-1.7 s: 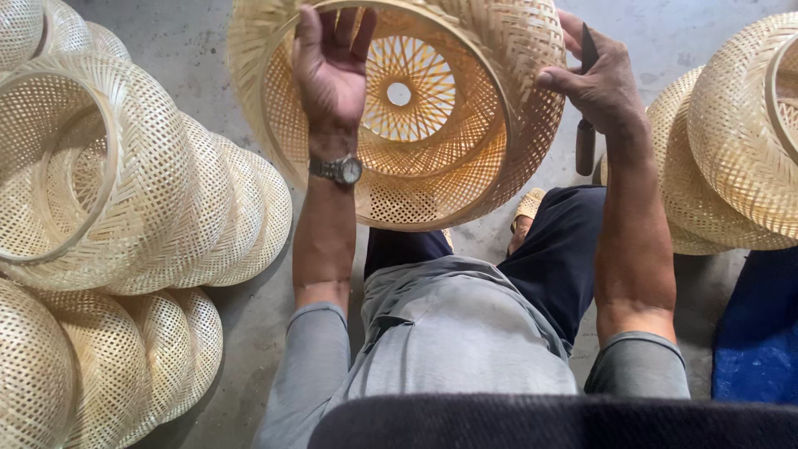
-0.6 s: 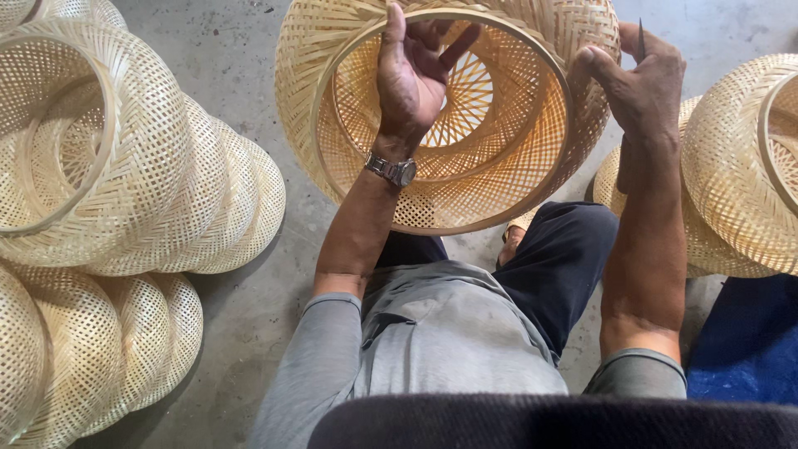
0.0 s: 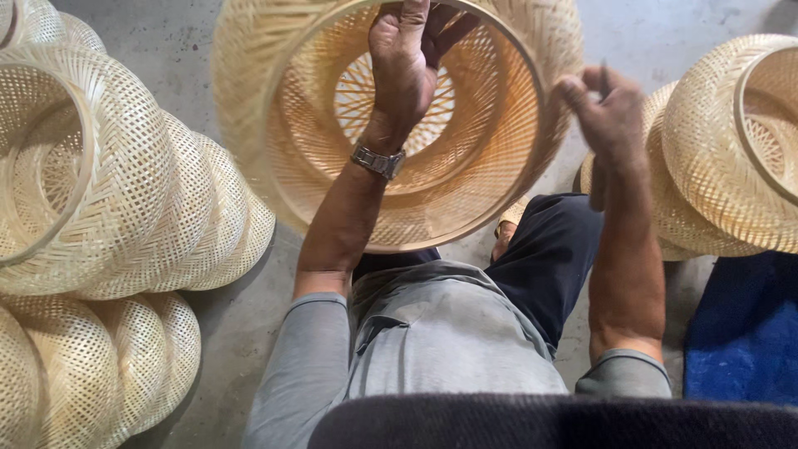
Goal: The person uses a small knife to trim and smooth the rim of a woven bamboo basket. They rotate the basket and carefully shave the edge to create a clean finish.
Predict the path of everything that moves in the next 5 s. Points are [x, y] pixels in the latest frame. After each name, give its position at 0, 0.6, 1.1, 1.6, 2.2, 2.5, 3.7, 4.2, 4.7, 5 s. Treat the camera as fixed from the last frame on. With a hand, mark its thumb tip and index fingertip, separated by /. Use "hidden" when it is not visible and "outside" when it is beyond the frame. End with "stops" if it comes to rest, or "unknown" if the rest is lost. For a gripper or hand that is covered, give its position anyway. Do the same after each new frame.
woven bamboo basket: [397, 106] [386, 107] [388, 112] [392, 111] [386, 109] [386, 108] [378, 110] stops
small knife with wooden handle: [601, 137] [563, 178] [529, 247] [579, 167] [567, 162] [560, 171] [536, 111] [558, 144] [519, 154] [520, 153]
left hand: outside [433, 21]/[441, 35] [414, 25]/[418, 37] [418, 47]/[433, 55] [421, 56]/[435, 62] [421, 54]/[436, 58] [467, 60]/[459, 60] [457, 56]/[452, 52] [459, 58]/[458, 56] [454, 57]/[453, 48]
right hand: [563, 80]/[578, 74] [541, 123]/[545, 114] [540, 205]/[528, 207] [534, 133]/[541, 142] [511, 126]/[522, 124] [513, 127]/[522, 129] [500, 94]/[495, 111] [518, 117]/[505, 102] [486, 133]/[479, 78] [484, 134]/[475, 78]

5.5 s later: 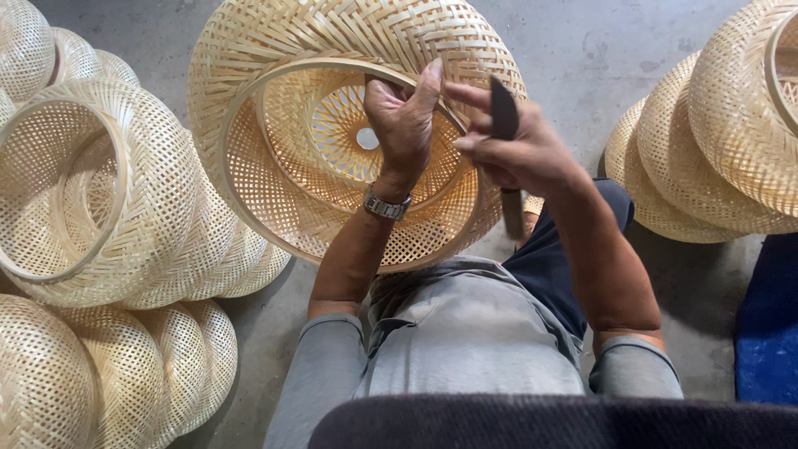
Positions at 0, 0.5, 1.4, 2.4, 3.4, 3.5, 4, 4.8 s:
woven bamboo basket: [358, 125] [389, 115] [348, 103] [337, 117] [328, 123] [330, 123] [345, 111] [341, 109]
small knife with wooden handle: [507, 156] [570, 81] hidden [557, 150] [514, 128] [518, 122] [540, 112] [538, 126]
left hand: [431, 66]/[423, 59] [366, 27]/[367, 32] [400, 53]/[398, 54] [418, 72]/[417, 83] [418, 73]/[415, 91] [416, 73]/[413, 92] [434, 77]/[415, 88] [429, 71]/[412, 71]
right hand: [471, 143]/[459, 91] [501, 84]/[520, 15] [508, 96]/[520, 95] [479, 106]/[503, 122] [471, 97]/[479, 121] [474, 97]/[480, 126] [483, 92]/[499, 127] [492, 101]/[502, 128]

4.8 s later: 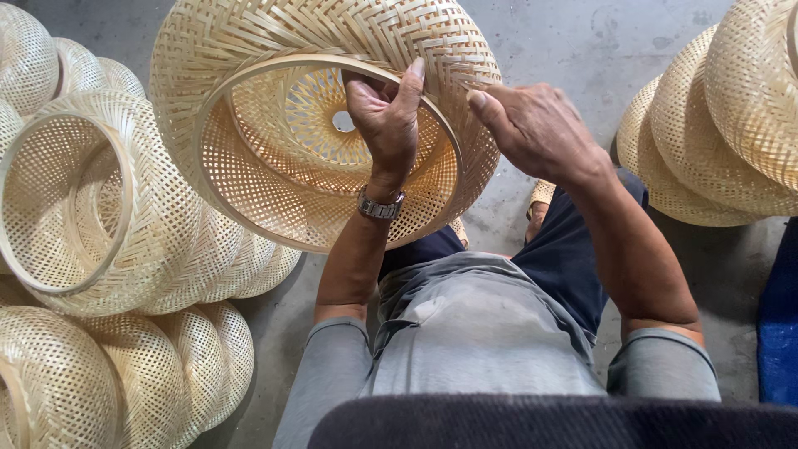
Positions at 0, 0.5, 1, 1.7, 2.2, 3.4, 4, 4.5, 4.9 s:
woven bamboo basket: [327, 110] [325, 110] [329, 109] [325, 117] [325, 117] [315, 128] [316, 119] [323, 115] [323, 115]
small knife with wooden handle: [529, 118] [528, 127] [523, 138] [553, 138] [553, 137] [487, 121] [492, 100] [495, 89] [496, 94]
left hand: [414, 66]/[397, 67] [410, 67]/[395, 66] [399, 62]/[390, 68] [412, 73]/[407, 63] [411, 75]/[409, 68] [406, 69]/[409, 68] [391, 67]/[395, 65] [407, 71]/[409, 71] [410, 67]/[411, 57]
right hand: [480, 94]/[493, 121] [436, 143]/[426, 87] [448, 133]/[448, 88] [457, 101]/[484, 115] [455, 100]/[488, 115] [447, 83]/[459, 107] [436, 74]/[453, 114] [437, 80]/[464, 106] [440, 88]/[460, 106]

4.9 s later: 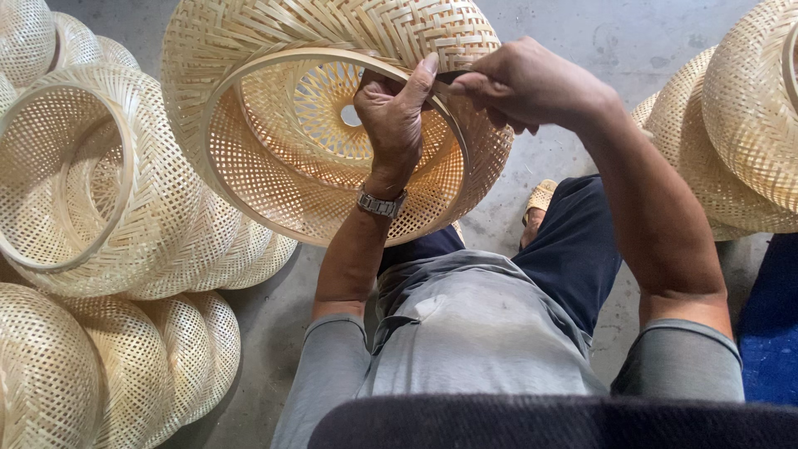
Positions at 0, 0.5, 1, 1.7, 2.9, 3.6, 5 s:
woven bamboo basket: [337, 106] [335, 105] [339, 106] [338, 108] [345, 106] [359, 97] [351, 95]
small knife with wooden handle: [511, 95] [542, 145] [509, 156] [499, 165] [583, 77] [553, 66] [571, 105]
left hand: [428, 62]/[429, 53] [420, 61]/[420, 61] [427, 65]/[430, 62] [428, 66]/[434, 61] [445, 76]/[450, 72] [371, 32]/[376, 35] [400, 40]/[412, 43]
right hand: [456, 86]/[473, 105] [494, 114]/[477, 105] [467, 139]/[453, 76] [456, 149]/[443, 76] [458, 62]/[496, 78] [480, 50]/[483, 2] [477, 108]/[467, 39]

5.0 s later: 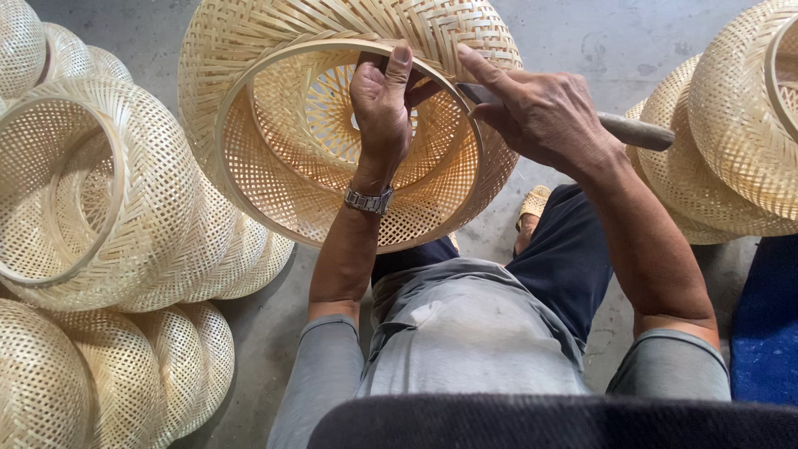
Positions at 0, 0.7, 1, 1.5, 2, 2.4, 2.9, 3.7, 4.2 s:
woven bamboo basket: [350, 105] [352, 107] [354, 107] [353, 108] [352, 109] [352, 112] [375, 108] stops
small knife with wooden handle: [564, 116] [559, 105] [624, 91] [531, 86] [506, 97] [509, 101] [548, 84] [521, 108] [530, 120]
left hand: [399, 52]/[410, 55] [400, 55]/[410, 61] [394, 52]/[403, 51] [405, 58]/[418, 63] [412, 65]/[423, 69] [417, 63]/[430, 71] [342, 38]/[349, 35] [373, 41]/[383, 32] [380, 50]/[394, 45]
right hand: [473, 119]/[464, 52] [482, 74]/[471, 52] [567, 31]/[569, 29] [479, 71]/[505, 29] [471, 77]/[493, 27] [474, 79]/[491, 31] [472, 92]/[522, 5] [457, 104]/[488, 37] [489, 93]/[496, 46]

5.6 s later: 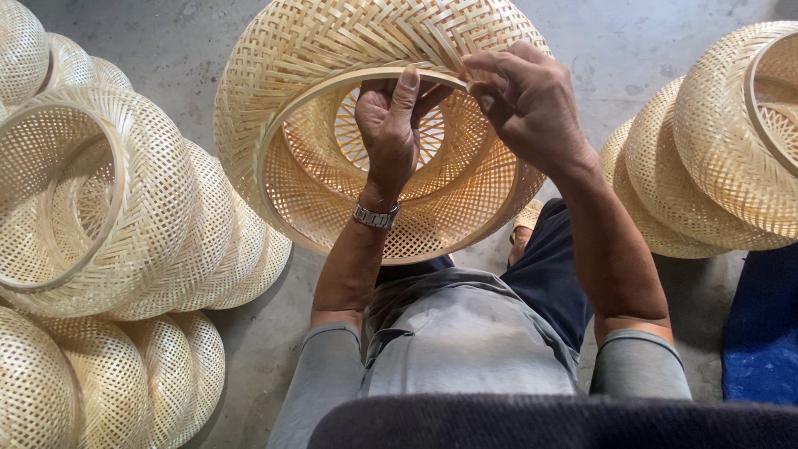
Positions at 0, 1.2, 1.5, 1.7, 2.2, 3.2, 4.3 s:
small knife with wooden handle: [524, 125] [517, 51] [520, 47] [514, 47] [512, 43] hidden [521, 52]
left hand: [408, 72]/[422, 65] [437, 52]/[429, 48] [433, 59]/[425, 45] [434, 59]/[437, 51] [444, 58]/[430, 43] [461, 70]/[435, 57] [455, 72]/[437, 60]
right hand: [469, 88]/[468, 62] [472, 62]/[502, 48] [475, 62]/[500, 51] [474, 61]/[502, 52] [471, 58]/[499, 51] [463, 54]/[479, 35] [477, 75]/[512, 8]

